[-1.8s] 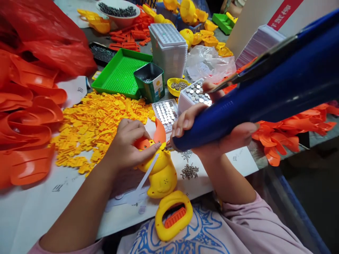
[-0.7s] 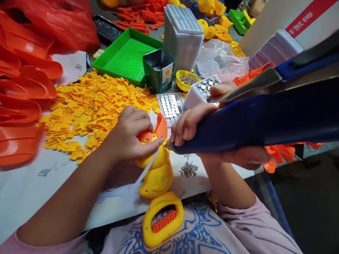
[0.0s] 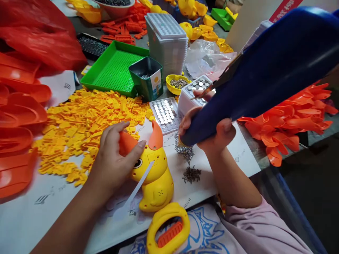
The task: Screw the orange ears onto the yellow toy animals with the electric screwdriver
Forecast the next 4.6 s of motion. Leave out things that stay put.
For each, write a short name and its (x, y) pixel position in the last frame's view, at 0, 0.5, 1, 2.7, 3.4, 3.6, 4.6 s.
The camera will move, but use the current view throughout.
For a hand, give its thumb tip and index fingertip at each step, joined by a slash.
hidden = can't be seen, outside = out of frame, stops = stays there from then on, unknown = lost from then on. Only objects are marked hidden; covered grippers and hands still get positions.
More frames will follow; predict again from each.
blue electric screwdriver: (262, 74) (242, 81) (245, 95) hidden (234, 127) (244, 126) (240, 125)
right hand: (223, 117)/(197, 118) (204, 117)/(195, 111) (239, 115)/(204, 106) unknown

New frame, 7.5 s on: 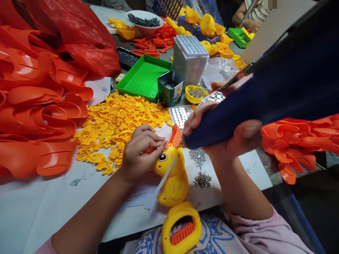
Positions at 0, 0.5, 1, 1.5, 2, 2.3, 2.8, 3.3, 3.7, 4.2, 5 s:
blue electric screwdriver: (262, 92) hidden hidden hidden hidden hidden hidden hidden hidden hidden outside
yellow toy duck with orange ears and ring handle: (173, 184) (174, 185) (174, 184) (173, 184) (172, 184) (173, 184) (175, 184) (174, 182) (175, 184) (175, 183) (169, 207)
left hand: (165, 142)/(158, 152) (161, 147)/(155, 155) (163, 146)/(157, 155) (158, 144)/(151, 151) (159, 137)/(149, 145) (160, 138)/(148, 149) (161, 140)/(151, 152) (160, 143)/(155, 146) (163, 145)/(159, 152) (162, 144)/(162, 131) (99, 160)/(127, 129)

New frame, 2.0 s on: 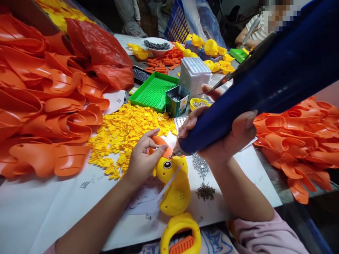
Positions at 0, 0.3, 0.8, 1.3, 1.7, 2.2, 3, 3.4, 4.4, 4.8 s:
blue electric screwdriver: (260, 81) (255, 90) hidden (279, 104) (278, 109) hidden (329, 96) (326, 105) (238, 128) (231, 137)
yellow toy duck with orange ears and ring handle: (175, 193) (176, 193) (179, 193) (178, 191) (178, 192) (178, 192) (172, 213) (171, 197) (168, 201) (167, 201)
left hand: (165, 145)/(156, 153) (165, 146)/(154, 156) (167, 148)/(157, 159) (166, 151)/(161, 154) (168, 153)/(165, 160) (168, 152)/(168, 140) (118, 162)/(139, 137) (163, 138)/(153, 129) (160, 146)/(154, 137) (161, 147)/(156, 138)
right hand: (250, 102)/(203, 89) (251, 122)/(205, 92) (235, 134)/(188, 127) unknown

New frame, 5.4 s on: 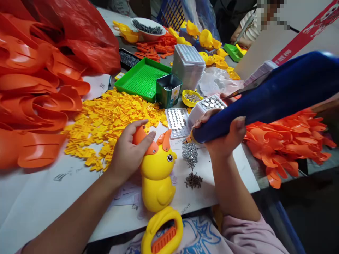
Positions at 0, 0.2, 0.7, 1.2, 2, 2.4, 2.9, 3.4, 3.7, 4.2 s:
blue electric screwdriver: (268, 97) (257, 102) (246, 106) (262, 114) (272, 116) (269, 139) (263, 143) (265, 141) (267, 137) (274, 85)
yellow toy duck with orange ears and ring handle: (158, 188) (158, 186) (159, 182) (159, 182) (162, 181) (163, 183) (163, 183) (163, 183) (163, 183) (160, 183)
left hand: (155, 131)/(148, 121) (154, 132)/(150, 122) (155, 136)/(155, 130) (159, 143)/(159, 139) (163, 150)/(165, 148) (175, 168)/(174, 160) (170, 165)/(173, 168) (172, 164)/(172, 168) (166, 159)/(163, 138) (167, 158)/(158, 145)
right hand: (244, 115)/(219, 110) (221, 121)/(210, 120) (213, 120)/(203, 124) (247, 124)/(223, 122) (270, 121)/(239, 119) outside/(282, 114) (325, 160)/(264, 115) (313, 167)/(256, 114) (320, 151)/(261, 109) (300, 86)/(224, 101)

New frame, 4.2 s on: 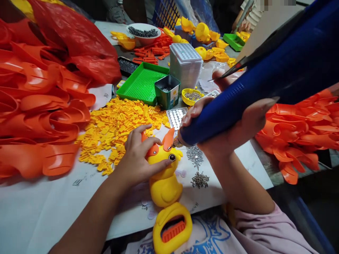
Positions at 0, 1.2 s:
blue electric screwdriver: (260, 83) (217, 103)

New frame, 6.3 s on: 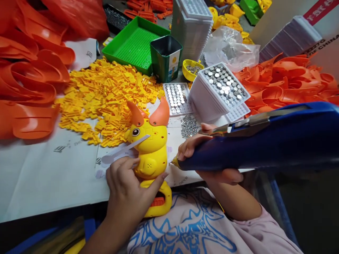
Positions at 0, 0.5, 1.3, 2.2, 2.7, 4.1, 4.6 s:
blue electric screwdriver: (260, 143) (258, 146) (272, 173) (285, 81) (252, 95) hidden (214, 87)
left hand: (161, 173)/(140, 160) (157, 181)/(158, 179) (166, 175)/(171, 175) (152, 118)/(150, 109) (151, 117)/(149, 110) (151, 121)/(151, 111) (152, 122)/(149, 109)
right hand: (227, 182)/(203, 135) (242, 191)/(207, 145) unknown

